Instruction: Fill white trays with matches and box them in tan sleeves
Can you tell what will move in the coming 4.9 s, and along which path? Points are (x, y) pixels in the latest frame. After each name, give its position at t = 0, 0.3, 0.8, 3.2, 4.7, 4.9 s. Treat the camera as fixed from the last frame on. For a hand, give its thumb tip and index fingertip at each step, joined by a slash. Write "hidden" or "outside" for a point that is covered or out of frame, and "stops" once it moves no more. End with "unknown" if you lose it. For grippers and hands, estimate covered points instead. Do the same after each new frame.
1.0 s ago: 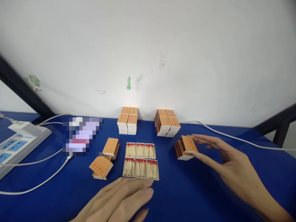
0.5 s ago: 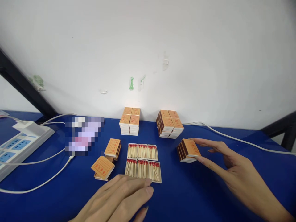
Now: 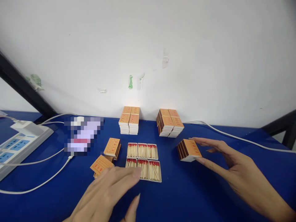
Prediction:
tan matchbox sleeve: (112, 147) (112, 147) (113, 145) (149, 196) stops
white tray of matches: (155, 171) (155, 171) (155, 171) (166, 181) (167, 192) (167, 192)
left hand: (124, 186)/(134, 172) (121, 165)/(115, 138) (122, 159)/(121, 141) (141, 199)/(151, 189) (144, 198)/(151, 184) (144, 200)/(150, 184)
right hand: (198, 156)/(195, 140) (198, 157)/(199, 138) (186, 179)/(176, 177) (173, 187)/(164, 168) (178, 199)/(160, 182) (178, 196)/(159, 185)

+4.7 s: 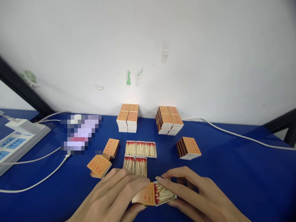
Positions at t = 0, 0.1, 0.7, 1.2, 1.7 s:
left hand: (141, 197)/(148, 183) (140, 199)/(147, 183) (141, 203)/(146, 183) (144, 203)/(149, 185) (144, 203)/(149, 182)
right hand: (175, 198)/(157, 180) (176, 194)/(156, 184) (167, 185)/(159, 183) (173, 196)/(159, 185) (171, 197)/(159, 187)

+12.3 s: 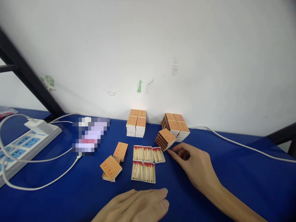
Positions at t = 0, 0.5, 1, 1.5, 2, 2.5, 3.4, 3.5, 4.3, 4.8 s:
small stack of tan matchboxes: (165, 140) (162, 136) (160, 132) (158, 128) (158, 126) (160, 122) (161, 120) (161, 120) (163, 117) (163, 117)
right hand: (168, 148)/(173, 155) (164, 147)/(165, 152) (167, 147)/(158, 144) (167, 147)/(156, 140) (168, 146)/(158, 139) (167, 147)/(162, 142) (160, 154)/(162, 145) (160, 153)/(162, 144) (193, 119)/(178, 115) (193, 118)/(172, 115)

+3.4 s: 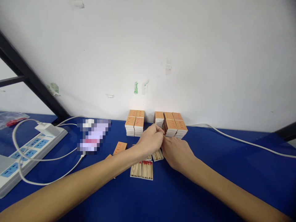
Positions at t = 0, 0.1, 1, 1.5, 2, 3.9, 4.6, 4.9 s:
tan matchbox sleeve: (109, 158) (109, 158) (109, 158) (109, 158) (109, 158) (109, 158) (117, 163) (118, 163)
right hand: (159, 153)/(161, 143) (159, 151)/(161, 143) (190, 118)/(176, 114) (189, 117)/(170, 114) (188, 117)/(171, 118) (168, 200)/(144, 203) (187, 188)/(162, 181) (188, 185)/(163, 176)

